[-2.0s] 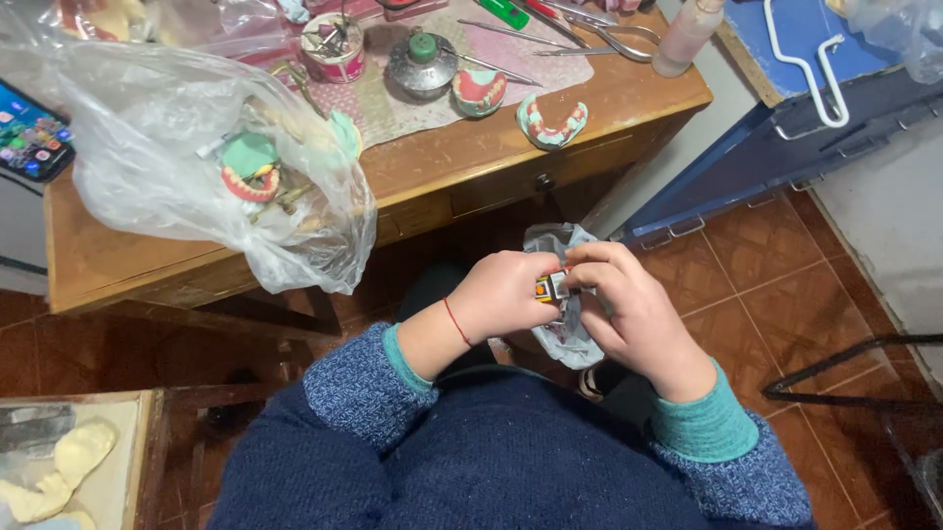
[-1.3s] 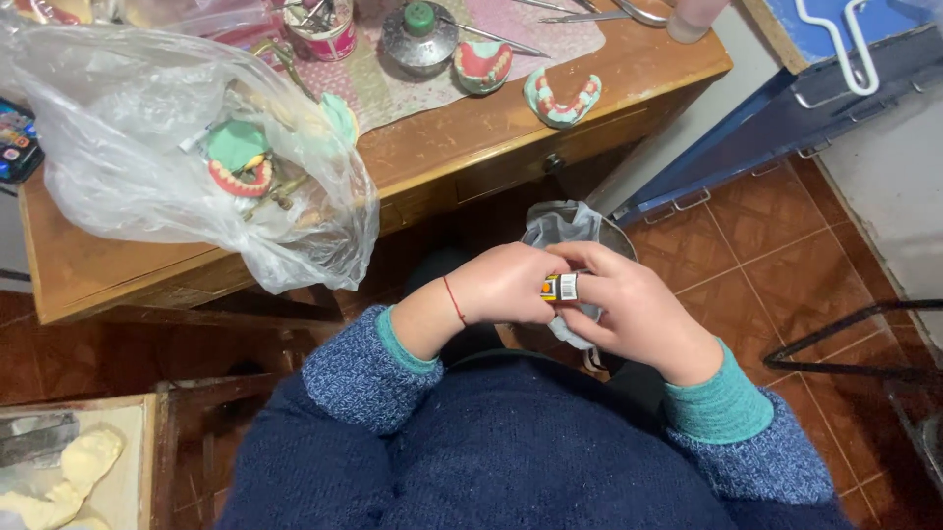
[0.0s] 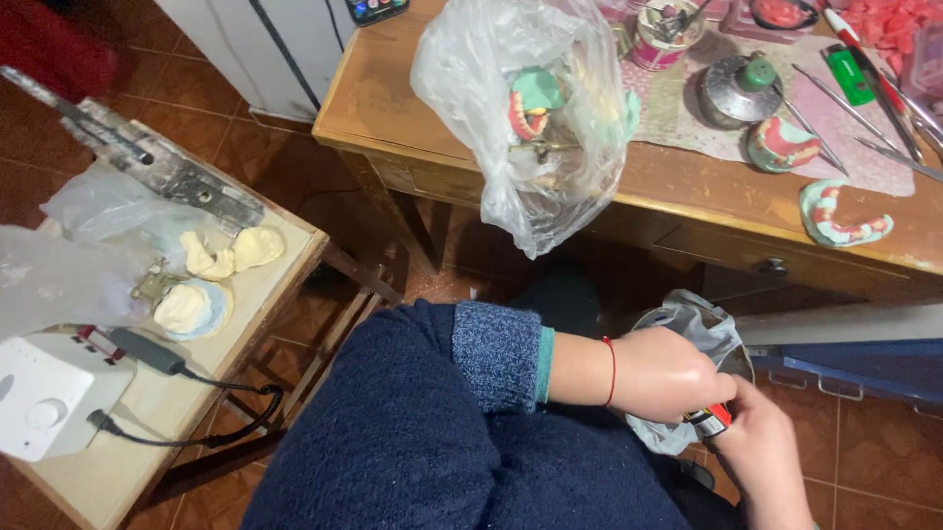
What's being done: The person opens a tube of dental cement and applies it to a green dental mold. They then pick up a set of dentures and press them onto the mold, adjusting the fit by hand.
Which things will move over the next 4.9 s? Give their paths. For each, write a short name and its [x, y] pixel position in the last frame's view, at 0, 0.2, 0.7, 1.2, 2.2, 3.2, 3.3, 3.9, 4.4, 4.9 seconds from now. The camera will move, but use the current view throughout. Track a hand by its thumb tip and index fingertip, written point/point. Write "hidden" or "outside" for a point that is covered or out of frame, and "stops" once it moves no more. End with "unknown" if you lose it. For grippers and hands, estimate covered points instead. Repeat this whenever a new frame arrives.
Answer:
black La Gotita glue box: [709, 420] [698, 421] [719, 249] [678, 74] [662, 107] stops
black and yellow glue tube: hidden hidden [827, 404] [821, 331] [715, 204] [650, 226] [651, 224] [687, 229] [748, 251] [804, 327]
small translucent glue cap: hidden hidden hidden [903, 360] [766, 181] [722, 143] [717, 140] [719, 172] stops
white conical glue nozzle: hidden hidden hidden [865, 351] [735, 198] [665, 216] [665, 216] [702, 218] [775, 244] [832, 334]
metal pliers: [925, 125] [925, 125] [925, 125] [925, 125] [925, 125] [925, 125] [925, 125] outside [941, 317] [828, 371]
left hand: [686, 410]/[710, 411] [679, 417]/[712, 403] [684, 281]/[699, 243] [681, 140]/[683, 97] [718, 211]/[722, 209] [656, 228]/[648, 247] [657, 227]/[649, 248] [691, 233]/[690, 249] [760, 261]/[752, 275] [803, 342]/[802, 322]
right hand: [701, 401]/[712, 402] [686, 416]/[680, 405] [820, 432]/[837, 427] [852, 353]/[844, 332] [941, 137]/outside [703, 185]/[701, 171] [723, 182]/[723, 155] outside outside/[920, 310] [817, 425]/[814, 349]

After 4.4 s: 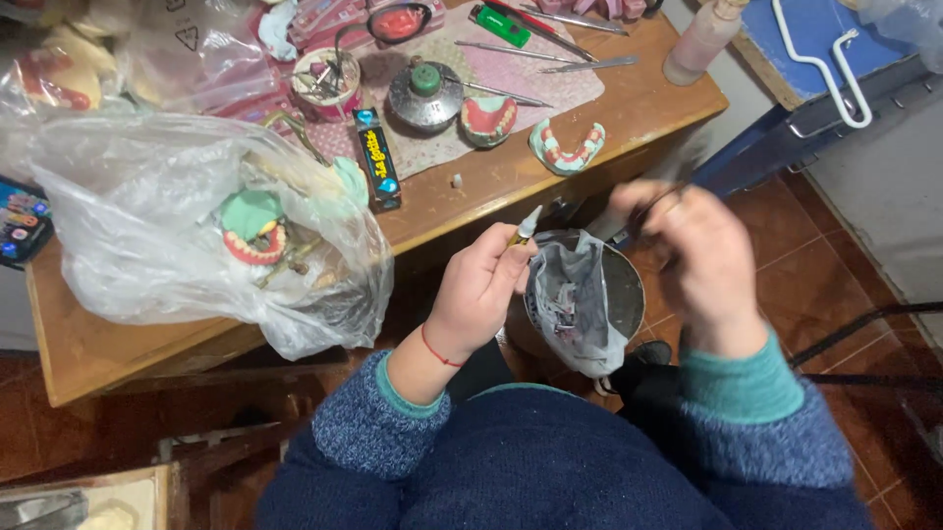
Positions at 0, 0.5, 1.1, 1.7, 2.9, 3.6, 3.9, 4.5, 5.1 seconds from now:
black and yellow glue tube: [516, 241] [595, 269] [591, 276] [574, 283] [580, 280] [585, 266] [586, 260] [582, 264] [580, 417]
white conical glue nozzle: [529, 224] [614, 262] [602, 269] [585, 274] [595, 272] [597, 258] [596, 255] [592, 257] [591, 416]
metal pliers: [663, 203] [639, 282] [631, 286] [617, 285] [624, 285] [619, 277] [617, 275] [619, 272] [622, 378]
left hand: [527, 247]/[534, 255] [601, 282]/[591, 266] [607, 290]/[576, 285] [595, 286]/[570, 288] [604, 287]/[576, 286] [598, 271]/[578, 268] [598, 266]/[579, 263] [596, 266]/[583, 270] [567, 471]/[560, 429]
right hand: [663, 211]/[646, 211] [656, 332]/[614, 277] [653, 332]/[627, 315] [636, 327]/[628, 317] [654, 336]/[630, 303] [642, 325]/[624, 308] [639, 324]/[622, 307] [649, 318]/[643, 306] [645, 360]/[640, 346]

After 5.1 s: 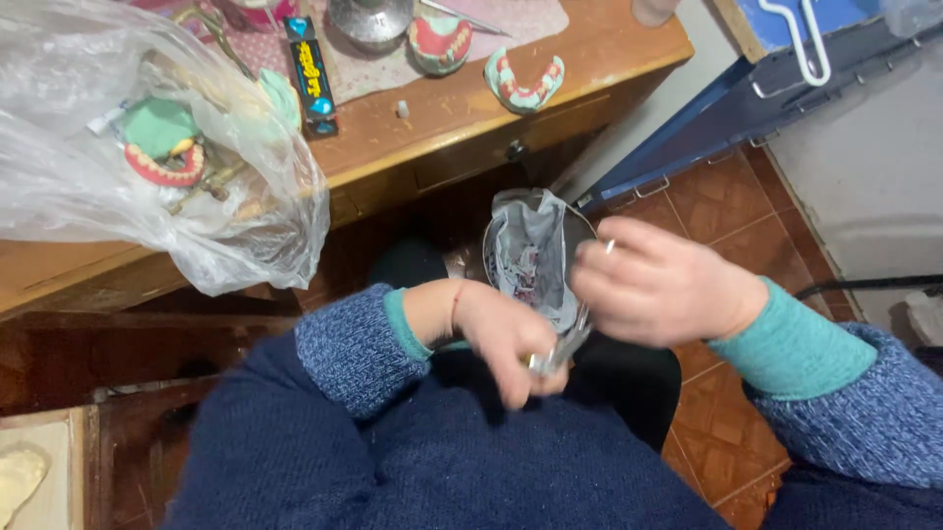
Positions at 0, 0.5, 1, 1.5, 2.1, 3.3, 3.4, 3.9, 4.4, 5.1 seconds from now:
black and yellow glue tube: [532, 362] [485, 224] [468, 171] [546, 270] [585, 327] [593, 314] [592, 318] [584, 338] hidden hidden
white conical glue nozzle: [542, 362] [497, 216] [440, 160] [537, 260] hidden hidden hidden hidden hidden hidden
metal pliers: [578, 327] [607, 12] outside [603, 4] stops
left hand: [513, 412]/[511, 374] [480, 225]/[504, 223] [456, 182]/[450, 159] [534, 276]/[533, 256] [570, 335]/[558, 319] [595, 335]/[569, 319] [600, 308]/[564, 314] [552, 347]/[553, 324] [578, 337]/[575, 321] [570, 316]/[567, 302]
right hand: [600, 306]/[595, 291] [600, 44]/[621, 37] outside [550, 275]/[538, 290] [582, 328]/[559, 340] [578, 339]/[576, 322] [590, 313]/[591, 301] [577, 345]/[551, 345] [584, 336]/[553, 334] [576, 324]/[550, 313]

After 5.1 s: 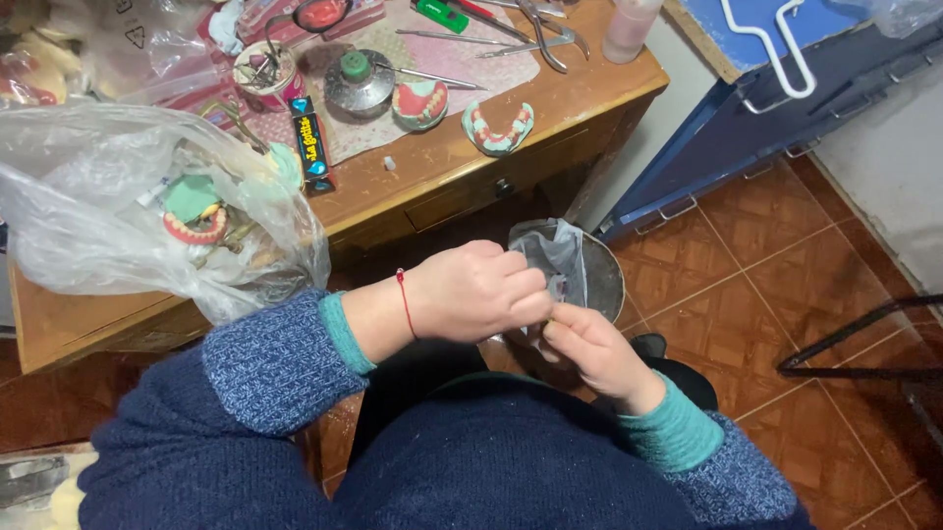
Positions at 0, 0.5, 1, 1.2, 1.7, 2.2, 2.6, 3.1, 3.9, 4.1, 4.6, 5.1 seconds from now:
black and yellow glue tube: hidden [549, 304] [545, 302] [544, 301] [588, 281] [628, 225] [555, 113] [550, 112] [581, 147] [613, 171] [620, 212] [608, 212]
green horseshoe dental mold with denture: [498, 130] [498, 130] [498, 130] [498, 130] [498, 130] [498, 130] [498, 131] [500, 132] [525, 148] [537, 166] [555, 214] [554, 219]
left hand: [525, 318]/[517, 305] [540, 323]/[550, 288] [537, 295]/[504, 299] [533, 276]/[503, 298] [350, 172]/[350, 177] [403, 167]/[411, 154] [485, 149]/[502, 98] [488, 155]/[498, 107] [508, 167]/[521, 122] [513, 189]/[529, 142] [531, 223]/[548, 169] [532, 231]/[551, 178]
right hand: [549, 328]/[525, 320] [550, 316]/[537, 303] [532, 310]/[521, 304] [536, 300]/[533, 285] [572, 283]/[569, 270] [613, 230]/[602, 229] [547, 127]/[542, 110] [550, 133]/[544, 113] [544, 153]/[572, 141] [556, 178]/[596, 165] [586, 212]/[600, 200] [580, 218]/[586, 202]

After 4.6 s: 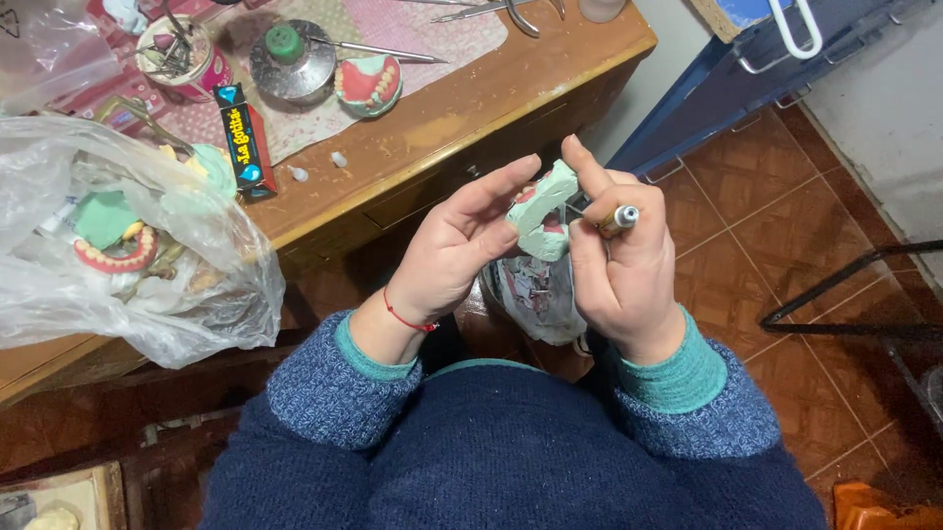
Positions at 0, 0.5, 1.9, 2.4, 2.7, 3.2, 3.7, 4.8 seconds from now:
black and yellow glue tube: [617, 221] [605, 222] [610, 207] [593, 187] [574, 198] [552, 207] [553, 208] [563, 212]
green horseshoe dental mold with denture: [541, 211] [539, 217] [523, 202] [528, 209] stops
left hand: [516, 231]/[534, 166] [518, 240]/[538, 177] [495, 224]/[506, 160] [497, 225]/[510, 166] [497, 223]/[510, 167] [501, 224]/[514, 165] stops
right hand: [579, 219]/[596, 209] [572, 227]/[580, 214] [584, 218]/[613, 202] [593, 197]/[603, 176] [566, 205]/[584, 191] [528, 214]/[557, 198] [532, 210]/[557, 190] [541, 215]/[567, 195]

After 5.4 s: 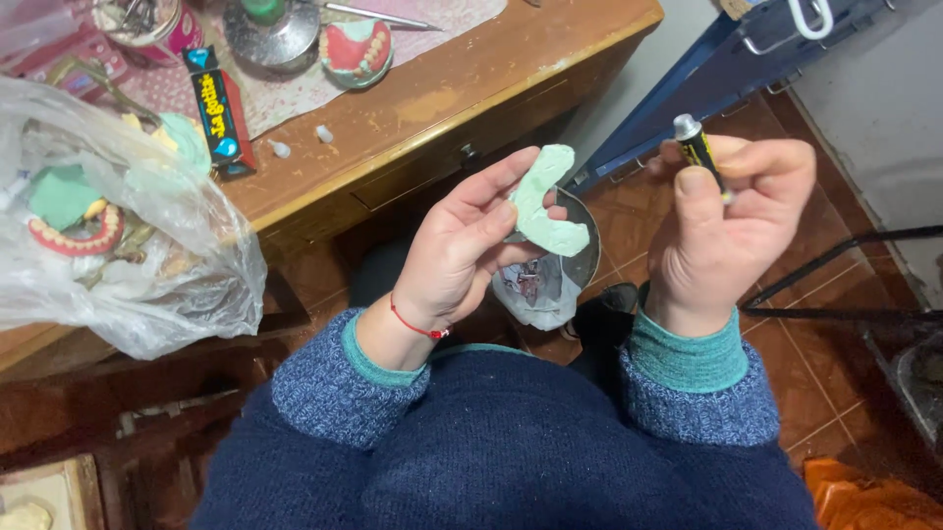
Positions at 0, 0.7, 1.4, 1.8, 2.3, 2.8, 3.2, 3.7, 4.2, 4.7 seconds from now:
black and yellow glue tube: [698, 155] [678, 222] [659, 293] [663, 316] [671, 315] [678, 309] [681, 314] [683, 312] [692, 318] [690, 319]
green horseshoe dental mold with denture: [542, 205] [543, 201] [549, 217] [544, 245] [548, 247] [551, 245] [554, 246] [555, 245] [561, 248] [561, 250]
left hand: [511, 206]/[532, 156] [508, 205]/[528, 155] [521, 239]/[524, 153] [520, 281]/[536, 166] [526, 285]/[534, 171] [530, 281]/[533, 173] [532, 280]/[535, 172] [535, 278]/[537, 173] stops
right hand: [695, 167]/[732, 162] [643, 235]/[647, 234] [568, 259]/[633, 273] [571, 283]/[631, 293] [575, 280]/[638, 293] [584, 279]/[643, 289] [587, 280]/[651, 293] [591, 278]/[655, 291] stops

